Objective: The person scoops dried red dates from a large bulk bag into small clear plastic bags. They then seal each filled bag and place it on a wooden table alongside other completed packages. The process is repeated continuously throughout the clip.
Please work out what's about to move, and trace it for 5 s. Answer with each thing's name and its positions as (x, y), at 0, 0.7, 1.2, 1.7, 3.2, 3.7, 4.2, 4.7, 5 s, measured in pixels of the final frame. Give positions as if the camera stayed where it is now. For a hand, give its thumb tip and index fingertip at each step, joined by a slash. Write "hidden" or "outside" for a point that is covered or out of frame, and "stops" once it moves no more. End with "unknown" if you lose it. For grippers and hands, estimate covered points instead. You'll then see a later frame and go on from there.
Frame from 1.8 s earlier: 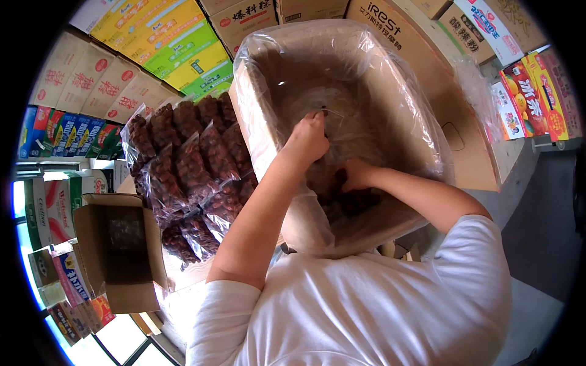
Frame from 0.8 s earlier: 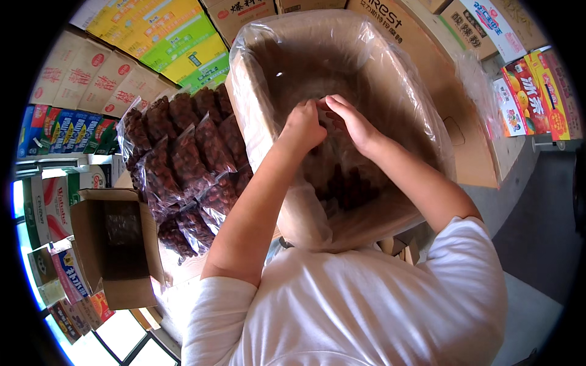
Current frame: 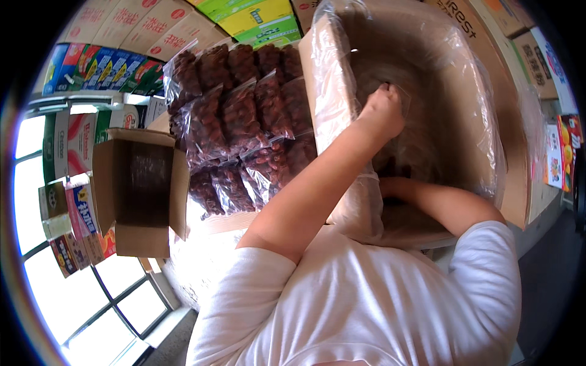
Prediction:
handful of dried red dates: hidden hidden hidden hidden hidden hidden (424, 117) (405, 100) hidden
right hand: (364, 197)/(358, 192) (392, 168)/(387, 164) (395, 191)/(407, 168) (385, 197)/(393, 175) (367, 193)/(363, 186) (368, 196)/(363, 188) (414, 109)/(413, 106) (411, 85)/(395, 79) (417, 82)/(400, 85)

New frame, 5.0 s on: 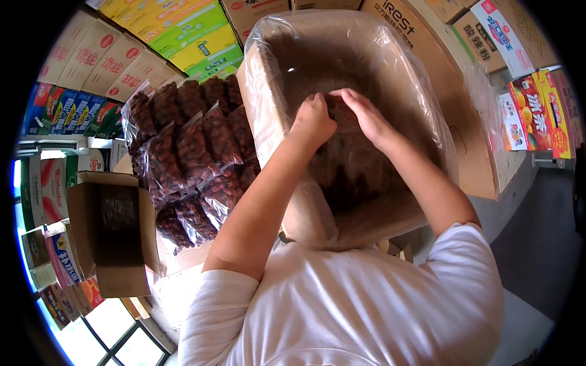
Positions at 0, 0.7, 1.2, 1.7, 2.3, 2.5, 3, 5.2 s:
small clear plastic bag of dates: (333, 117) (327, 113) (329, 112) (330, 112) (331, 112) (332, 112) (332, 112) (316, 99)
left hand: (328, 119)/(323, 100) (320, 113)/(315, 92) (319, 113)/(317, 92) (321, 113)/(320, 97) (323, 115)/(320, 94) (323, 113)/(322, 98) (325, 115)/(324, 99) (305, 108)/(298, 81)
right hand: (346, 90)/(333, 96) (307, 190)/(308, 185) (313, 209)/(312, 196) (311, 214)/(310, 203) (323, 218)/(319, 208) (327, 219)/(316, 207) (333, 198)/(322, 188) (315, 100)/(311, 93)

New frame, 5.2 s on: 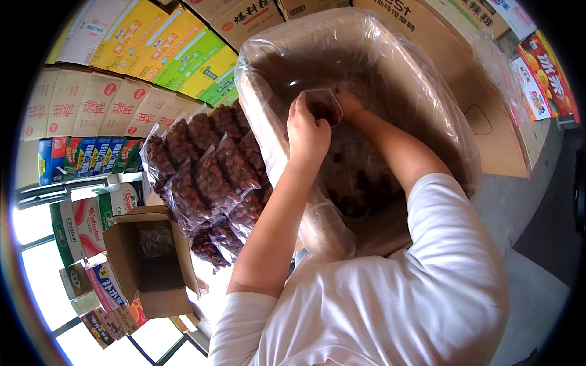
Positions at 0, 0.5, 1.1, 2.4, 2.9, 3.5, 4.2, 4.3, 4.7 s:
small clear plastic bag of dates: (323, 109) (331, 114) (332, 114) (337, 109) (339, 114) stops
left hand: (313, 120)/(301, 94) (320, 120)/(308, 94) (321, 120)/(310, 93) (329, 117)/(317, 93) (331, 120)/(322, 97) (332, 118)/(324, 100) stops
right hand: (329, 105)/(325, 97) (343, 73)/(343, 77) (342, 155)/(337, 149) (366, 140)/(362, 134) (357, 90)/(358, 95) (388, 194)/(386, 189) (364, 188)/(365, 187) (363, 183)/(362, 181) (383, 172)/(381, 164)

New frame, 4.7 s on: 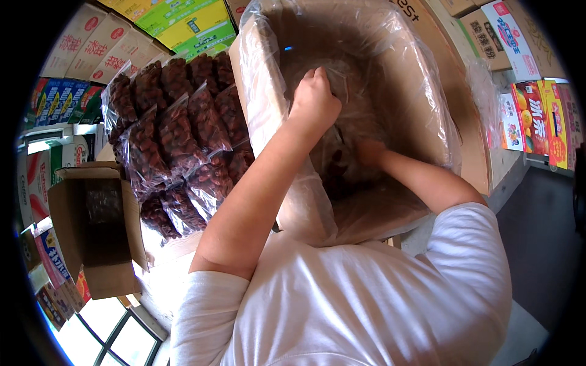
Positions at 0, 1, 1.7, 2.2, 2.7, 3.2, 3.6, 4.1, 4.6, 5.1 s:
left hand: (327, 94)/(322, 75) (322, 94)/(318, 68) (330, 95)/(327, 77) (330, 95)/(326, 74) (328, 97)/(328, 73) (325, 93)/(321, 73) (319, 91)/(316, 63) (320, 92)/(320, 65) (322, 94)/(325, 67) (318, 92)/(318, 68)
right hand: (354, 157)/(353, 149) (308, 190)/(306, 177) (316, 201)/(311, 194) (329, 185)/(321, 177) (357, 60)/(352, 61) (357, 66)/(342, 71) (303, 155)/(299, 147) (300, 164)/(293, 152) (305, 174)/(297, 167) (301, 176)/(295, 168)

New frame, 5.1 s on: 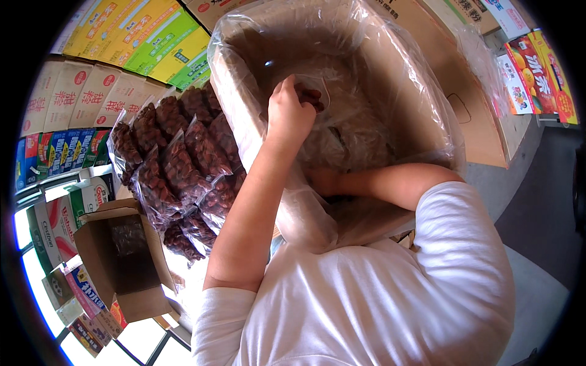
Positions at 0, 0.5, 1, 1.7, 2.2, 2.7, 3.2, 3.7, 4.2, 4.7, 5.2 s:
small clear plastic bag of dates: (312, 98) (312, 98) (311, 98) (312, 97) (312, 98) (314, 98) (313, 100) (315, 98) (316, 97) (325, 101) (334, 99)
handful of dried red dates: hidden hidden hidden hidden hidden hidden (330, 151) (317, 83) hidden hidden hidden
left hand: (299, 103)/(295, 79) (299, 103)/(295, 79) (300, 103)/(296, 80) (302, 102)/(296, 79) (301, 102)/(295, 78) (304, 102)/(298, 80) (303, 103)/(295, 77) (306, 104)/(302, 78) (301, 102)/(299, 76) (306, 105)/(315, 80) (310, 109)/(318, 87)
right hand: (309, 184)/(303, 177) (309, 183)/(303, 175) (314, 201)/(313, 192) (320, 213)/(320, 203) (325, 211)/(321, 204) (322, 210)/(319, 203) (319, 152)/(317, 150) (311, 76)/(307, 71) (322, 75)/(301, 82) (343, 91)/(349, 85) (353, 78)/(359, 79)

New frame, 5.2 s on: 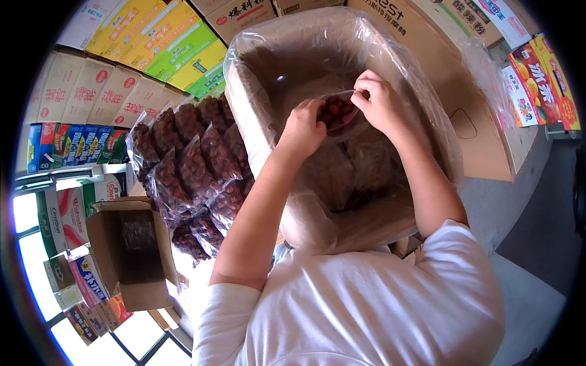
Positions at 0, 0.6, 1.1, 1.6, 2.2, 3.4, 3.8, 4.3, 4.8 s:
small clear plastic bag of dates: (337, 113) (337, 124) (336, 127) stops
handful of dried red dates: hidden hidden hidden hidden hidden hidden (346, 208) (349, 175) (357, 136)
left hand: (315, 122)/(323, 102) (314, 126)/(327, 107) (318, 128)/(327, 111) (320, 128)/(330, 112) (319, 129)/(328, 112) stops
right hand: (355, 93)/(361, 94) (359, 113)/(361, 113) (374, 192)/(372, 190) (365, 190)/(364, 188) (343, 197)/(341, 192) (330, 214)/(328, 208) (335, 214)/(328, 208) (352, 188)/(348, 182) (345, 135)/(344, 131)

